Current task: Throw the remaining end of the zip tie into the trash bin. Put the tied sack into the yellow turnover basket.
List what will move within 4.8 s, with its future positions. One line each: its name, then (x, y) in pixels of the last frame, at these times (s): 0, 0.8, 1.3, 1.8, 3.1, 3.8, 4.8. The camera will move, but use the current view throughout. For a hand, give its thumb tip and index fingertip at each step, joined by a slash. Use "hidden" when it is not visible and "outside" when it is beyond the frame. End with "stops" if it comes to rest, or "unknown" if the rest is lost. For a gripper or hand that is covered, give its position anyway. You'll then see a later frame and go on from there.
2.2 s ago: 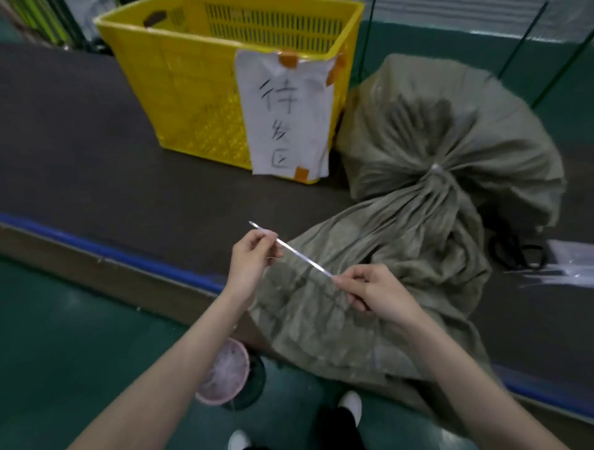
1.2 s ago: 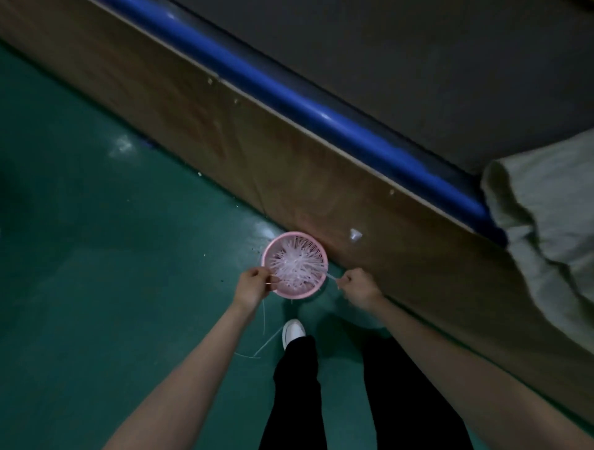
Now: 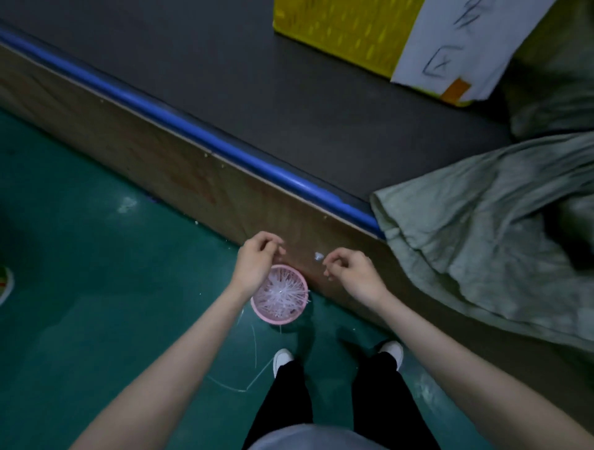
tied gray-green woven sack: (520, 204) (520, 204) outside outside outside outside hidden
left hand: (272, 244)/(283, 245) outside outside outside/(578, 150) outside outside unknown
right hand: (328, 267)/(323, 268) outside outside outside outside outside unknown

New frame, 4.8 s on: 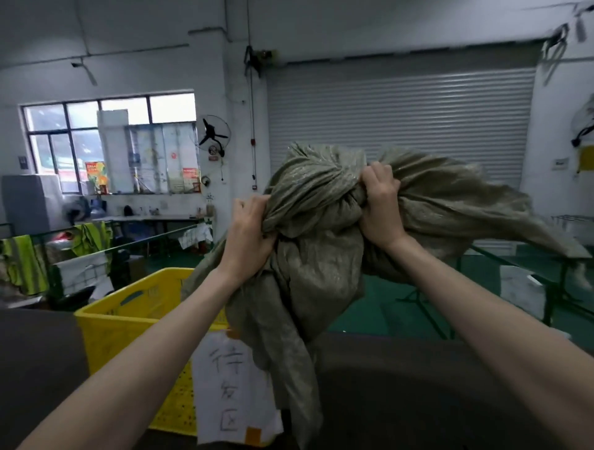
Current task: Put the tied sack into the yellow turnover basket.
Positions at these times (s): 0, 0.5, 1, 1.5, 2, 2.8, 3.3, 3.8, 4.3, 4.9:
tied gray-green woven sack: (329, 232) (175, 236) (155, 277) (168, 301) (164, 309) (179, 273) (175, 292) (189, 291) (175, 286) (172, 289)
left hand: (272, 224)/(274, 205) (121, 224)/(121, 201) (119, 258)/(133, 239) (155, 293)/(174, 282) (142, 337)/(143, 292) (158, 234)/(168, 214) (142, 307)/(153, 281) (159, 300)/(163, 286) (156, 295)/(162, 278) (147, 300)/(171, 264)
right hand: (358, 197)/(358, 186) (208, 199)/(204, 192) (194, 253)/(192, 243) (201, 298)/(197, 262) (210, 300)/(207, 286) (211, 274)/(215, 274) (201, 301)/(196, 286) (201, 309)/(211, 308) (205, 292)/(196, 252) (196, 300)/(197, 296)

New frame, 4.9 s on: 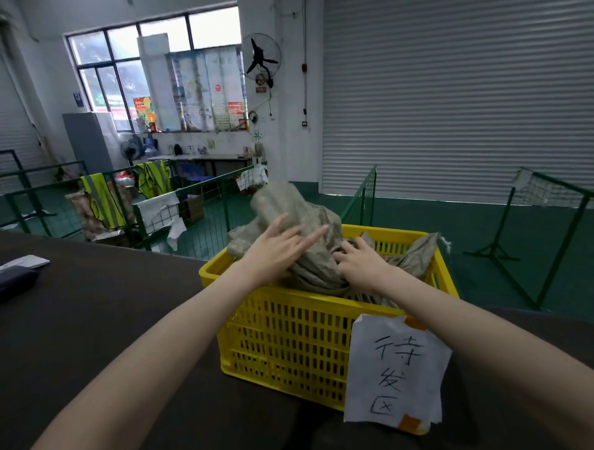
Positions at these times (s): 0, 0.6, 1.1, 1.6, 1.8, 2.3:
tied gray-green woven sack: (320, 255) (326, 265) (328, 266) (330, 257) (333, 258) (337, 265)
left hand: (288, 266)/(324, 224) (296, 284)/(301, 254) (308, 295)/(305, 277) (299, 286)/(300, 272) (290, 287)/(290, 276) (285, 303)/(280, 299)
right hand: (346, 269)/(340, 263) (345, 291)/(340, 259) (342, 294)/(338, 276) (330, 297)/(327, 284) (327, 291)/(332, 284) (342, 307)/(335, 308)

